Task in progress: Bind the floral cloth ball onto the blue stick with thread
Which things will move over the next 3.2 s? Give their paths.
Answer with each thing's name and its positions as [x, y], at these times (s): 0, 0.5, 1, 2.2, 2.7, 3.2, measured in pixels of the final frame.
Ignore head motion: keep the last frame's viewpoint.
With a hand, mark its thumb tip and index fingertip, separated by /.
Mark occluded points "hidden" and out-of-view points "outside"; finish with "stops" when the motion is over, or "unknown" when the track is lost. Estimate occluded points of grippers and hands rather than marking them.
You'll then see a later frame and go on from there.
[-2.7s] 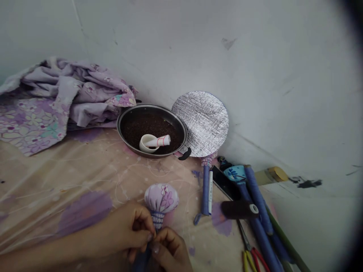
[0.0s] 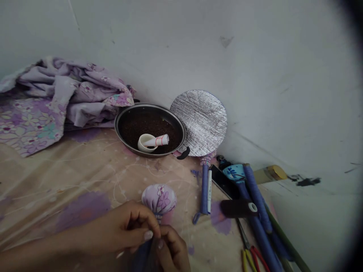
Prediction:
needle with dark thread: [157, 238] hidden hidden [169, 239] [168, 224] [167, 214]
left hand: [161, 237]/[155, 244] [158, 207]/[151, 223] [149, 196]/[136, 211] [154, 220]/[162, 193] [157, 215]/[161, 189] unknown

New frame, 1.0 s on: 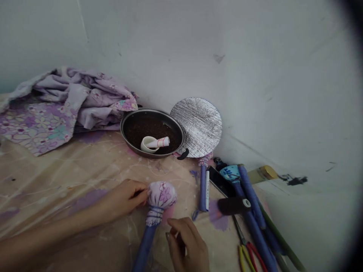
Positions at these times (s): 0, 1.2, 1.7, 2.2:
needle with dark thread: hidden [172, 226] [170, 216] [168, 210]
left hand: [151, 193]/[139, 207] [156, 215]/[163, 192] [159, 211]/[162, 188] unknown
right hand: [168, 231]/[161, 228] [184, 234]/[177, 235] unknown

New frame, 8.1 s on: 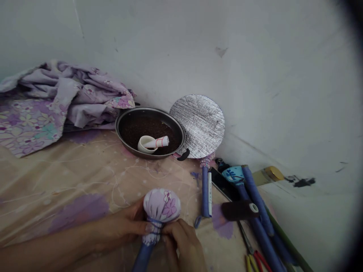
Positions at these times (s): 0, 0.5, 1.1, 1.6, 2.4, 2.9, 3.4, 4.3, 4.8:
left hand: [151, 234]/[166, 204] [155, 234]/[167, 207] [152, 235]/[165, 209] [153, 236]/[166, 203] [151, 237]/[167, 206] [154, 238]/[167, 211] [153, 238]/[169, 210] [154, 239]/[164, 213] [149, 233]/[164, 198]
right hand: [174, 235]/[160, 241] [170, 234]/[158, 239] [172, 237]/[160, 242] [172, 236]/[156, 243] [168, 239]/[157, 243] [169, 240]/[160, 238] [168, 241]/[159, 250] [173, 243]/[164, 243] [173, 233]/[164, 238]

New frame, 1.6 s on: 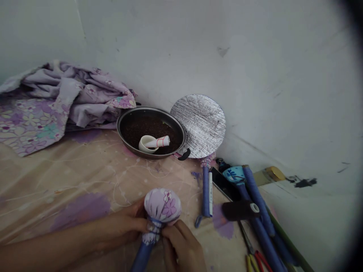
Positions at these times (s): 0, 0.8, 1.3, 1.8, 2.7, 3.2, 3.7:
needle with dark thread: [161, 233] [160, 233] [161, 230] [162, 232] [164, 233] [166, 230] [171, 228]
left hand: [154, 235]/[167, 202] [152, 236]/[168, 206] [155, 237]/[167, 211] [154, 237]/[170, 209] [155, 237]/[165, 212] [150, 232]/[165, 197] [152, 238]/[165, 197]
right hand: [173, 236]/[157, 242] [168, 238]/[158, 242] [170, 239]/[161, 237] [169, 240]/[160, 249] [174, 242]/[165, 242] [174, 232]/[164, 237] [179, 228]/[168, 236]

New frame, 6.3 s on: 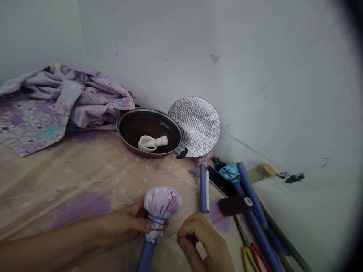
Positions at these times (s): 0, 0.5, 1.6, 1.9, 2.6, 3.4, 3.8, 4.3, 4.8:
needle with dark thread: [174, 235] [164, 231] [163, 232] [162, 232] [164, 233] [163, 233] [162, 235] stops
right hand: [178, 237]/[172, 246] [174, 232]/[161, 238] [175, 232]/[159, 237] [174, 231]/[159, 238] [173, 237]/[164, 241] [170, 240]/[162, 241] [168, 243]/[160, 243] [167, 245]/[159, 246] [169, 244]/[158, 245]

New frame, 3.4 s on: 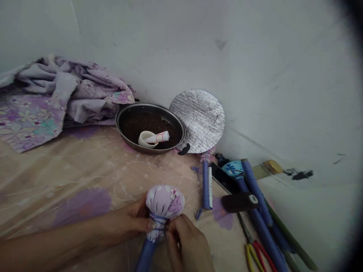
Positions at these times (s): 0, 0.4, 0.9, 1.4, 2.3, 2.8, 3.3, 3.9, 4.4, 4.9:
right hand: [172, 237]/[164, 237] [170, 239]/[162, 239] [170, 241]/[161, 242] [171, 241]/[160, 241] [173, 236]/[160, 240] [174, 230]/[159, 239] stops

